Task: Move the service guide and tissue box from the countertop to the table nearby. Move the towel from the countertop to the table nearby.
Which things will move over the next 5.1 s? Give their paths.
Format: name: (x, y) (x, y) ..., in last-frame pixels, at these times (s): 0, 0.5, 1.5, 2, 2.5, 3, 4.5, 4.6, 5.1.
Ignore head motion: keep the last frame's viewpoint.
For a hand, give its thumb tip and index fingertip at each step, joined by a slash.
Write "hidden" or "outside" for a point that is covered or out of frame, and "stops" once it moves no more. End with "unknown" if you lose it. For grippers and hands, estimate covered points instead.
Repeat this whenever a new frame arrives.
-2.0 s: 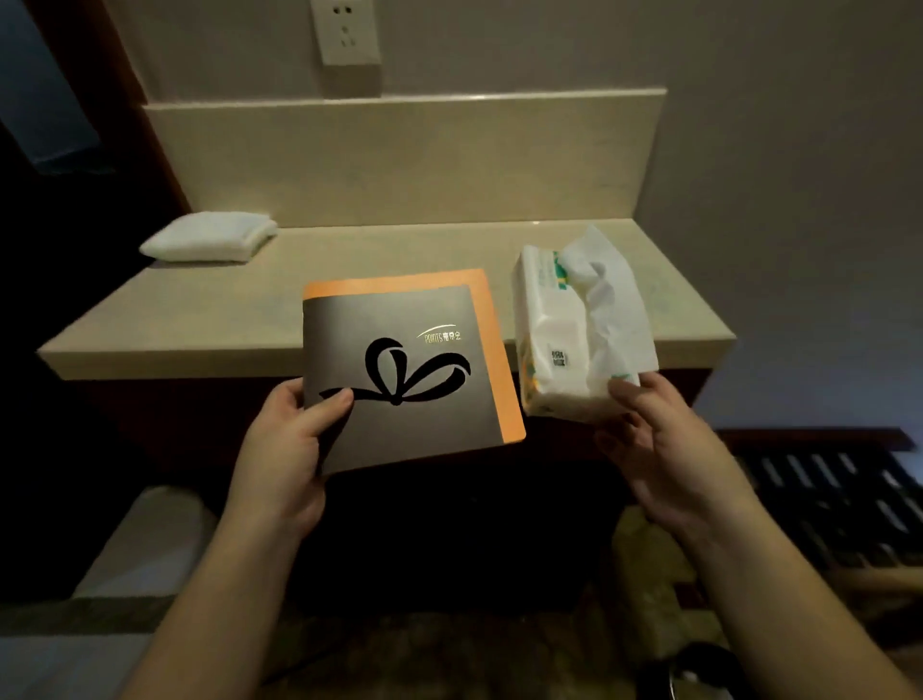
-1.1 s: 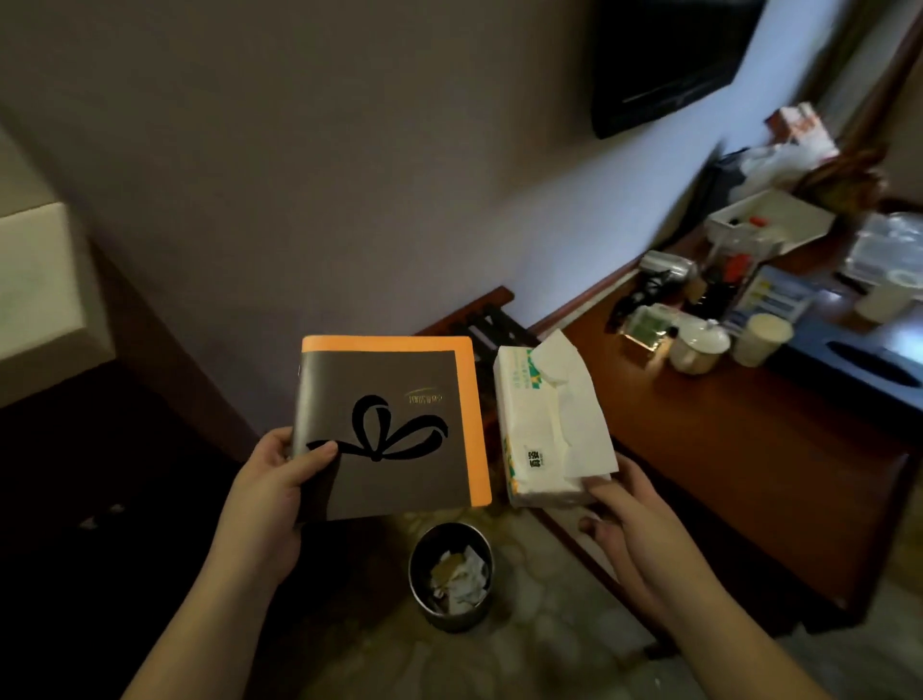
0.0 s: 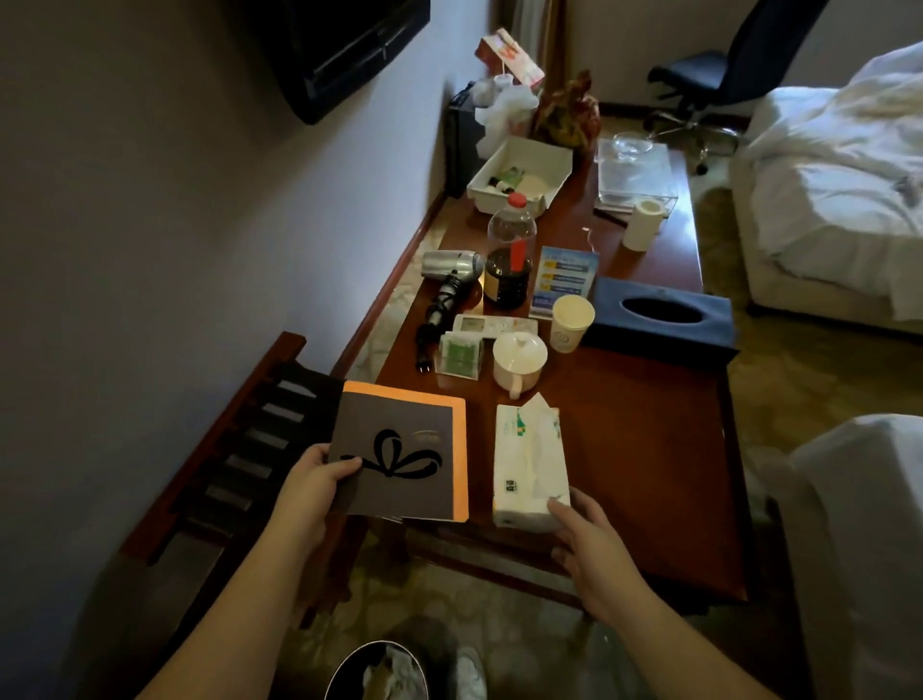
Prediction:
white soft tissue pack: (529, 463) (504, 454) (500, 448) stops
left hand: (362, 456)/(353, 448) (371, 440)/(355, 433) (357, 534)/(350, 528) outside unknown
right hand: (550, 506)/(558, 485) (510, 492)/(527, 479) (560, 529)/(561, 520) (483, 692)/(486, 669) outside unknown

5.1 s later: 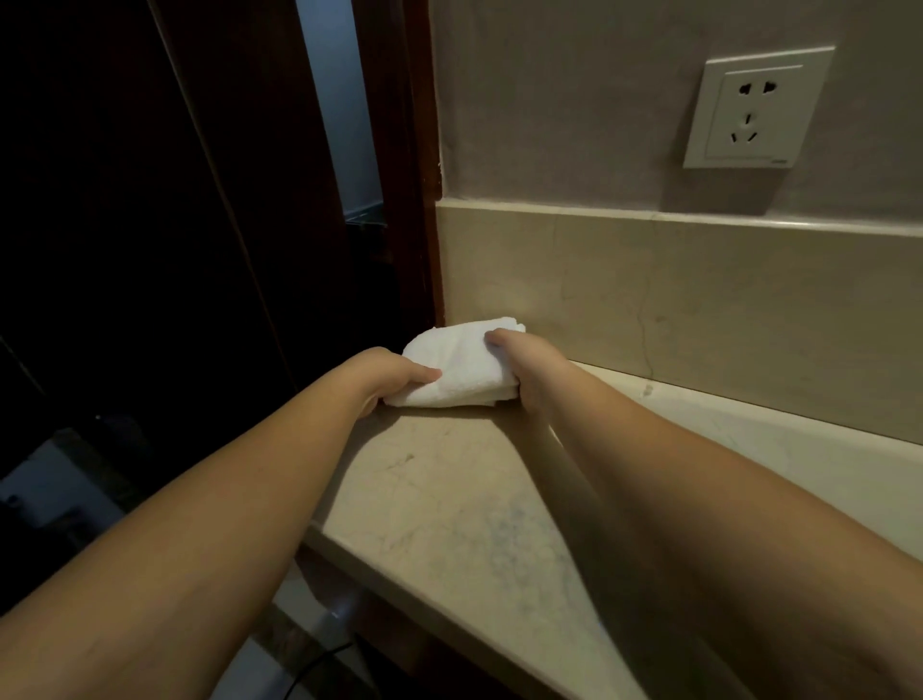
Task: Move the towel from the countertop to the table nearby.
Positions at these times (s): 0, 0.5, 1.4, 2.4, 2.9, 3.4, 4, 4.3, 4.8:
folded white towel: (456, 364) (500, 386) hidden hidden hidden hidden hidden hidden hidden
left hand: (439, 373)/(409, 372) (426, 409)/(437, 438) unknown
right hand: (484, 335)/(494, 347) (516, 368)/(529, 374) unknown

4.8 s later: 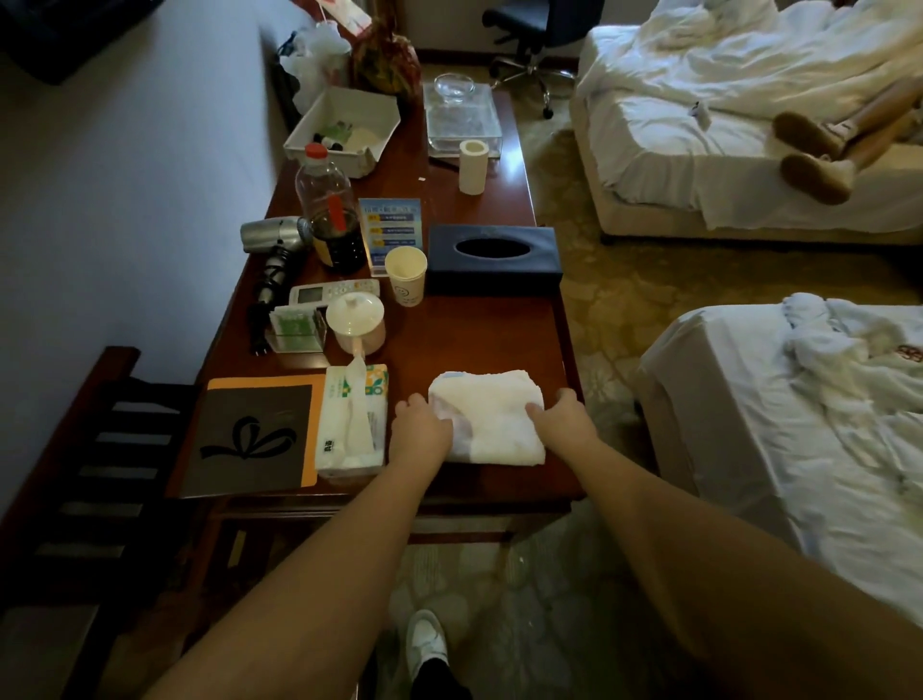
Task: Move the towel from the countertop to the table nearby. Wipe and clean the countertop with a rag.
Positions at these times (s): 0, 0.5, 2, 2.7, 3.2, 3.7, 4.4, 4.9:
folded white towel: (487, 417) (468, 419) (468, 419) (468, 419) (468, 419) (468, 419) hidden hidden
brown and purple rag: hidden hidden (142, 633) outside outside outside hidden hidden
left hand: (444, 416)/(422, 401) (402, 550)/(402, 544) (144, 658)/(153, 647) outside outside unknown
right hand: (531, 401)/(559, 388) (506, 498)/(500, 479) (163, 631)/(189, 583) outside outside outside unknown

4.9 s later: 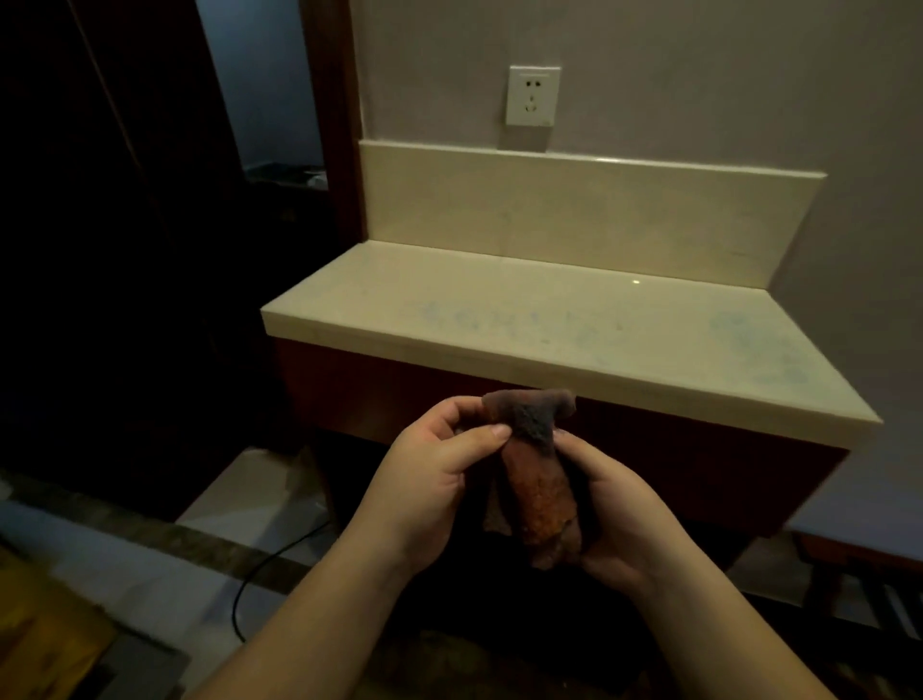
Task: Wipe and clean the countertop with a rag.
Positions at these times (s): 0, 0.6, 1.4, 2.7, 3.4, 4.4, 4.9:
brown and purple rag: (534, 469) (409, 311) (369, 261) (354, 254) (368, 239) (368, 239) (349, 242)
left hand: (508, 432)/(512, 410) (402, 306)/(398, 293) (284, 273)/(286, 274) (283, 280)/(294, 280) stops
right hand: (538, 434)/(502, 433) (397, 303)/(404, 291) (368, 260)/(368, 246) (350, 250)/(359, 257) (369, 237)/(376, 241) (365, 236)/(369, 237) (346, 241)/(352, 243)

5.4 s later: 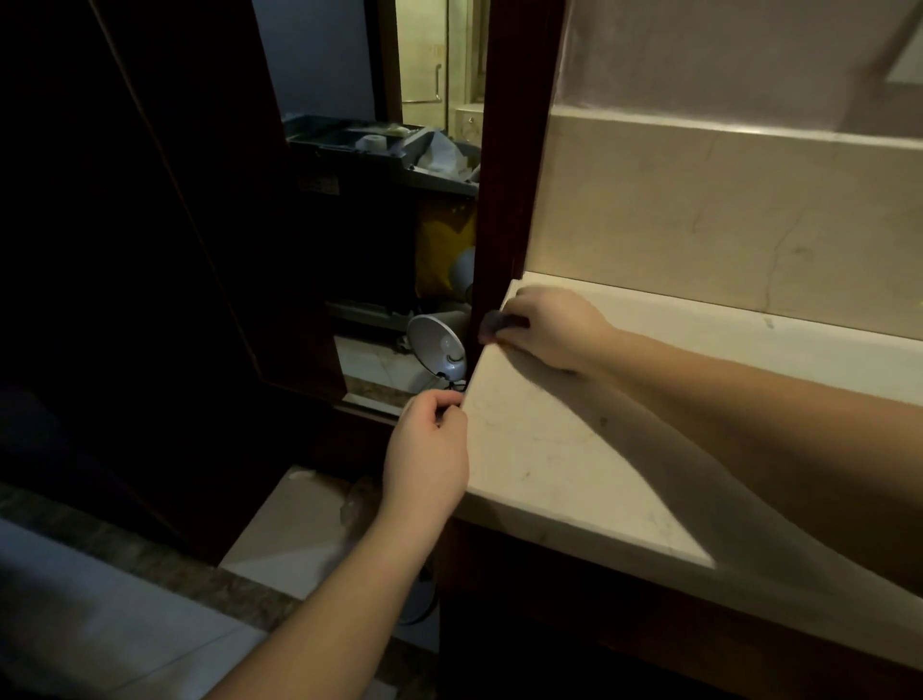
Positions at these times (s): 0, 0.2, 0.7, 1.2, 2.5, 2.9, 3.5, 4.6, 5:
brown and purple rag: (500, 326) (495, 391) (487, 402) (448, 416) (564, 494) (546, 462) (557, 428) (596, 324) (542, 271)
left hand: (452, 402)/(467, 393) (441, 417)/(464, 404) (435, 446)/(454, 423) (419, 462)/(446, 434) (475, 385)/(463, 379) (478, 389)/(468, 386) stops
right hand: (494, 325)/(501, 320) (493, 388)/(500, 378) (477, 401)/(484, 388) (448, 422)/(449, 405) (566, 500)/(563, 486) (547, 466)/(552, 449) (556, 431)/(556, 418) (594, 327)/(604, 332) (544, 272)/(550, 274)

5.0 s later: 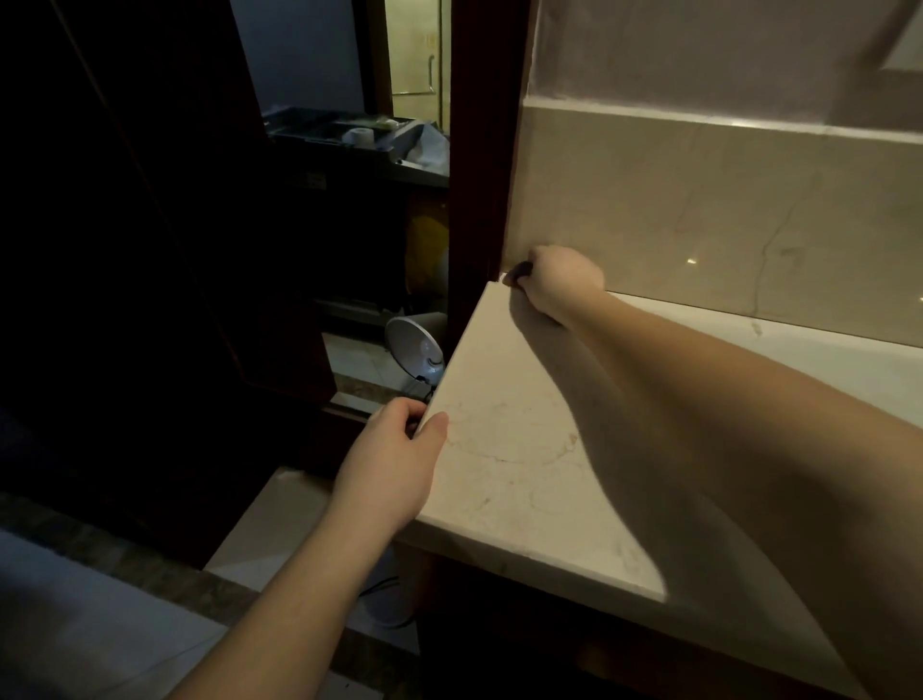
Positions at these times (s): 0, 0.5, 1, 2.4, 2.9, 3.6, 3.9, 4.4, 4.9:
brown and purple rag: (518, 273) (558, 283) (625, 294) (569, 435) (578, 449) (579, 374) (582, 414) (547, 484) (555, 555)
right hand: (520, 274)/(527, 276) (575, 280)/(577, 290) (626, 293)/(633, 293) (566, 433)/(574, 421) (581, 452)/(578, 435) (577, 373)/(585, 359) (577, 416)/(582, 400) (542, 491)/(545, 464) (550, 570)/(540, 527)

